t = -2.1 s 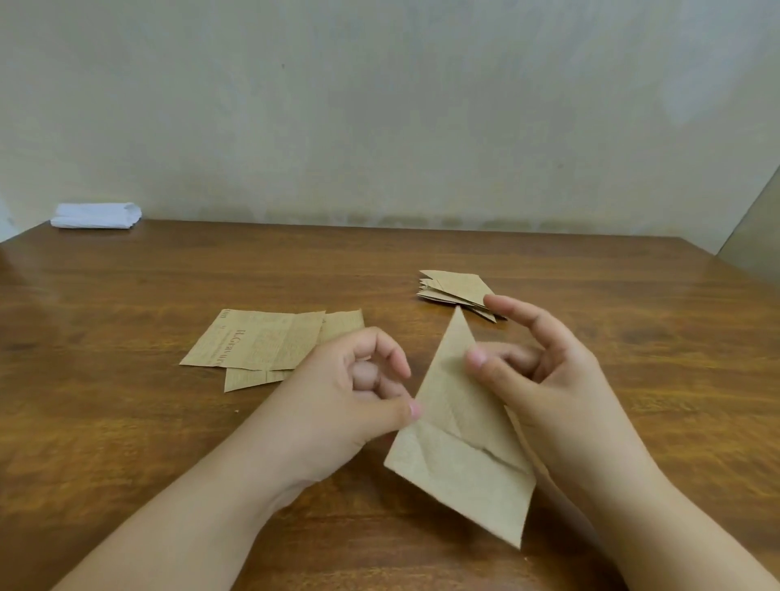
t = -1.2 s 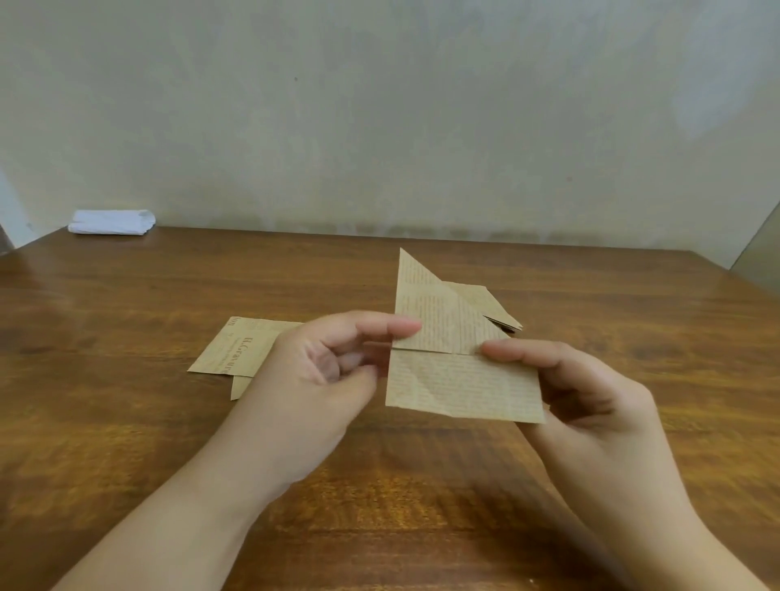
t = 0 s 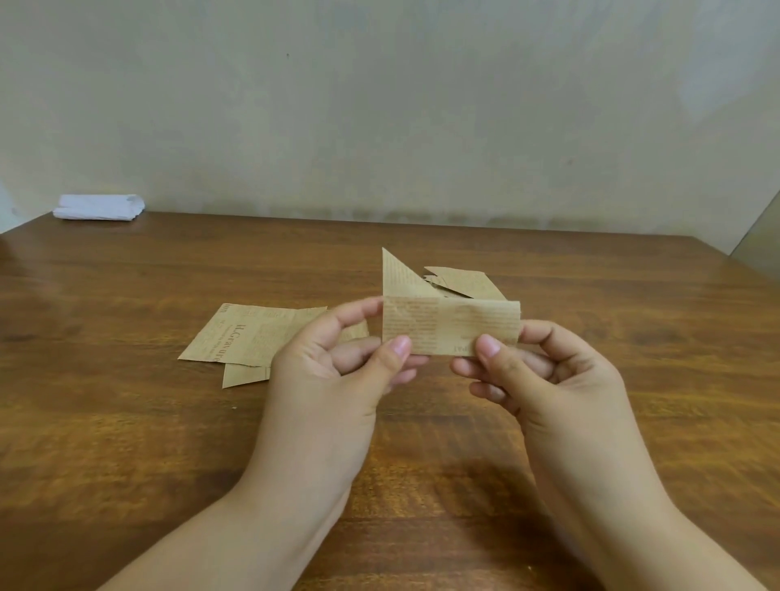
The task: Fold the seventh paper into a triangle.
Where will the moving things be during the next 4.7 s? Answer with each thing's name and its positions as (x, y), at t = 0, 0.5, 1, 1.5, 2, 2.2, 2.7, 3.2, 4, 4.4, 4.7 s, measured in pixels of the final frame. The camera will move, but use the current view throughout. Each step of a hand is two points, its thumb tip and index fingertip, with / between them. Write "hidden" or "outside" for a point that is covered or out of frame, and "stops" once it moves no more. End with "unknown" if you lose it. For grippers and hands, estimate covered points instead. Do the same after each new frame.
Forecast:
brown printed paper sheet: (439, 319) (443, 341) (422, 362) (430, 412) (435, 396) (439, 399) (438, 404) (431, 395) (425, 431) (415, 425) (421, 432)
left hand: (413, 337)/(397, 293) (424, 359)/(402, 295) (405, 342)/(414, 334) (440, 410)/(438, 359) (457, 402)/(451, 341) (464, 400)/(456, 345) (455, 397)/(453, 346) (425, 365)/(429, 361) (424, 435)/(412, 455) (417, 450)/(415, 446) (407, 447)/(405, 431)
right hand: (484, 345)/(488, 327) (464, 360)/(464, 335) (441, 397)/(440, 364) (488, 356)/(465, 347) (486, 362)/(468, 379) (486, 356)/(477, 390) (481, 354)/(473, 393) (486, 355)/(476, 393) (469, 461)/(442, 456) (396, 456)/(420, 462) (442, 445)/(461, 457)

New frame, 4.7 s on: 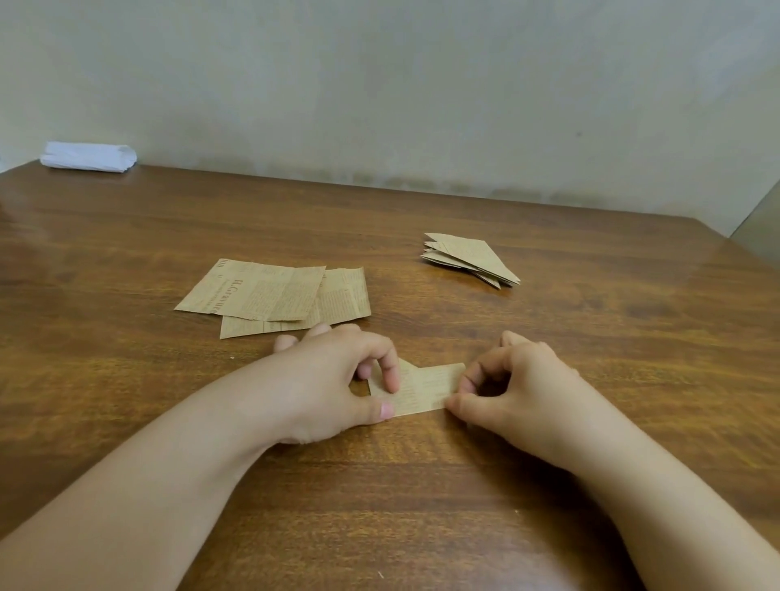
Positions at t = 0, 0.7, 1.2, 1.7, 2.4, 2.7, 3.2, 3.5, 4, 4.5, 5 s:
brown printed paper sheet: (418, 386) (428, 380) (424, 313) (433, 243) (443, 244) (434, 255) (409, 292) (401, 301) (397, 305) stops
left hand: (403, 400)/(402, 385) (408, 385)/(405, 358) (398, 319)/(391, 295) (468, 338)/(479, 289) (453, 313)/(438, 304) (454, 329)/(439, 327) (452, 341)/(382, 231) (438, 335)/(427, 289) (447, 345)/(427, 297) (437, 347)/(428, 302) (431, 342)/(421, 296)
right hand: (437, 400)/(456, 411) (427, 407)/(443, 372) (467, 351)/(469, 354) (473, 326)/(460, 316) (447, 318)/(458, 328) (461, 326)/(464, 327) (434, 351)/(452, 346) (455, 344)/(469, 302) (446, 353)/(459, 298) (445, 351)/(460, 300) (454, 341)/(446, 367)

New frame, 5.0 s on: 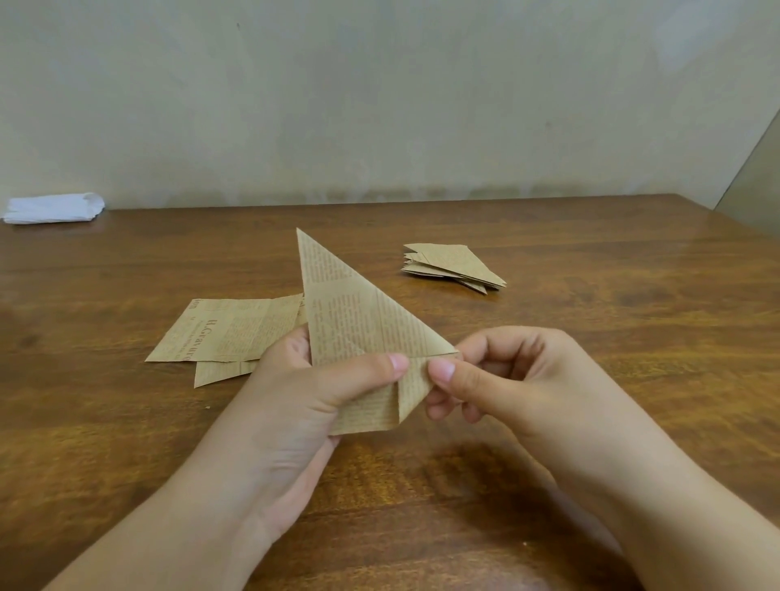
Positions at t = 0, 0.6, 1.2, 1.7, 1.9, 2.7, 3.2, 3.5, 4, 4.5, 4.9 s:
brown printed paper sheet: (363, 338) (366, 344) (371, 359) (405, 375) (402, 382) (392, 404) (390, 403) (396, 410) (394, 410) (376, 413) (388, 389)
left hand: (407, 373)/(395, 320) (424, 381)/(406, 331) (412, 407)/(402, 340) (439, 412)/(416, 398) (433, 419)/(416, 446) (403, 444)/(403, 444) (406, 445)/(391, 449) (397, 445)/(389, 456) (382, 449)/(382, 443) (341, 464)/(386, 400) (372, 398)/(362, 398)
right hand: (430, 371)/(426, 398) (419, 392)/(419, 424) (436, 397)/(435, 426) (418, 426)/(444, 459) (421, 437)/(456, 442) (407, 445)/(424, 451) (390, 450)/(423, 449) (428, 449)/(442, 451) (433, 454)/(428, 448) (403, 469)/(417, 462) (421, 413)/(425, 427)

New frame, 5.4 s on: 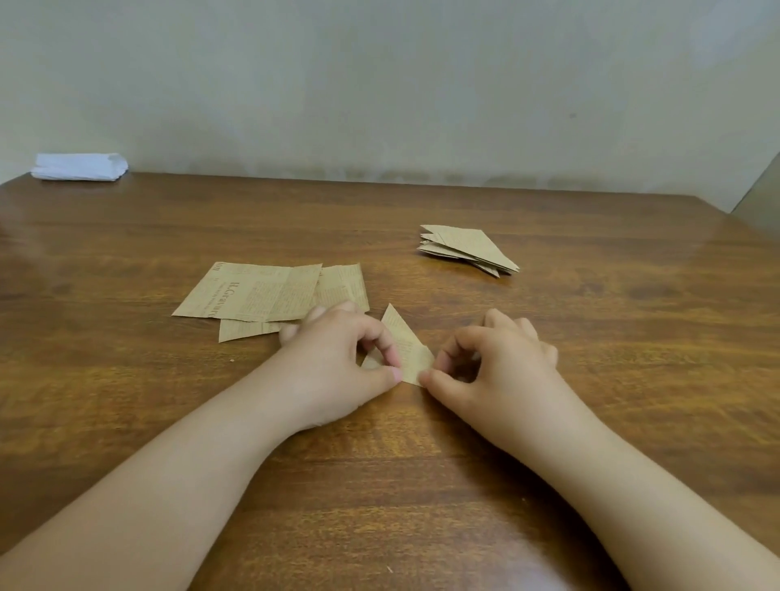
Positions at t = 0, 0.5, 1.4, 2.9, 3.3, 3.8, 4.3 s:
brown printed paper sheet: (407, 352) (406, 358) (396, 344) (416, 381) (413, 377) (391, 380) (395, 379)
left hand: (409, 364)/(401, 366) (386, 358)/(388, 353) (332, 315)/(353, 296) (417, 388)/(417, 390) (421, 396)/(413, 399) (364, 392)/(365, 386) (363, 395)/(371, 381)
right hand: (413, 366)/(431, 377) (444, 379)/(459, 384) (459, 370)/(448, 361) (418, 406)/(426, 409) (410, 394)/(426, 405) (456, 393)/(476, 416) (443, 363)/(462, 390)

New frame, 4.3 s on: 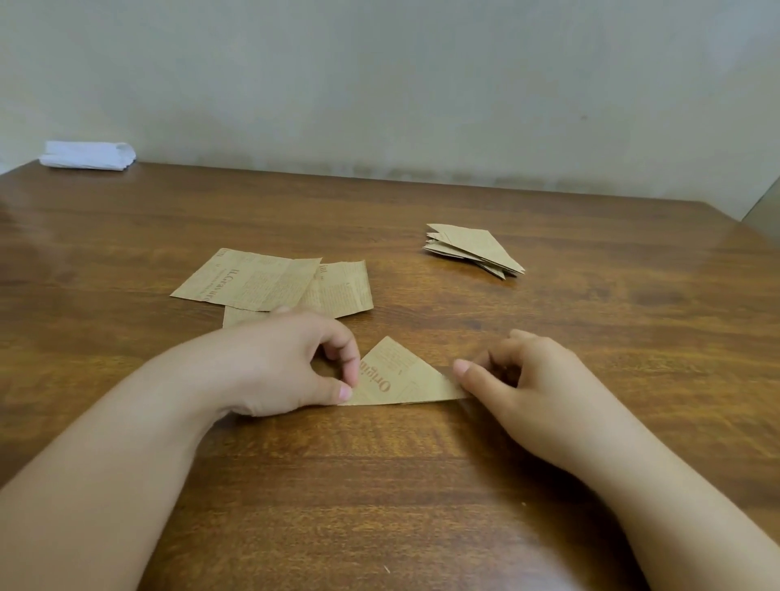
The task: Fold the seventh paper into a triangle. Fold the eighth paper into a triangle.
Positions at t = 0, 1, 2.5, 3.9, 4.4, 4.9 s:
brown printed paper sheet: (396, 377) (492, 227) (472, 230) stops
brown printed paper sheet: (247, 279) (272, 279) (400, 230) (391, 221) (411, 263) (384, 316)
left hand: (364, 392)/(371, 378) (308, 282)/(290, 262) (353, 279)/(388, 230) (386, 270)/(360, 279) (407, 258)/(330, 185) (394, 295)/(401, 256)
right hand: (444, 362)/(463, 390) (522, 231)/(515, 254) (490, 270)/(483, 235) (476, 249)/(476, 272) (469, 258)/(483, 281) (449, 294)/(459, 242)

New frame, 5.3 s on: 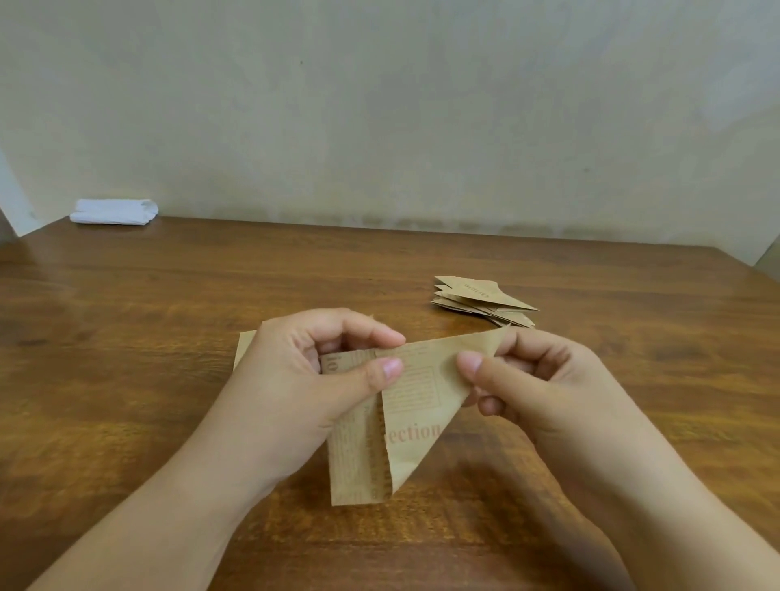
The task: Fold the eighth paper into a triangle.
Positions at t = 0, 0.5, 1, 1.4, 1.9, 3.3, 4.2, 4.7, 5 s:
brown printed paper sheet: (402, 408) (406, 401) (404, 403) (395, 411) (390, 423) (401, 457) (430, 442) stops
left hand: (409, 378)/(417, 347) (426, 380)/(417, 348) (410, 376)/(416, 345) (415, 373)/(419, 344) (410, 382)/(417, 359) (416, 403)/(429, 381) (427, 415)/(412, 460) (433, 412)/(407, 463) (433, 410)/(414, 461)
right hand: (461, 366)/(453, 375) (487, 337)/(473, 362) (489, 333)/(467, 359) (468, 356)/(457, 385) (449, 376)/(447, 389) (429, 417)/(442, 444) (449, 429)/(432, 429) (451, 400)/(475, 421) (459, 406)/(470, 426)

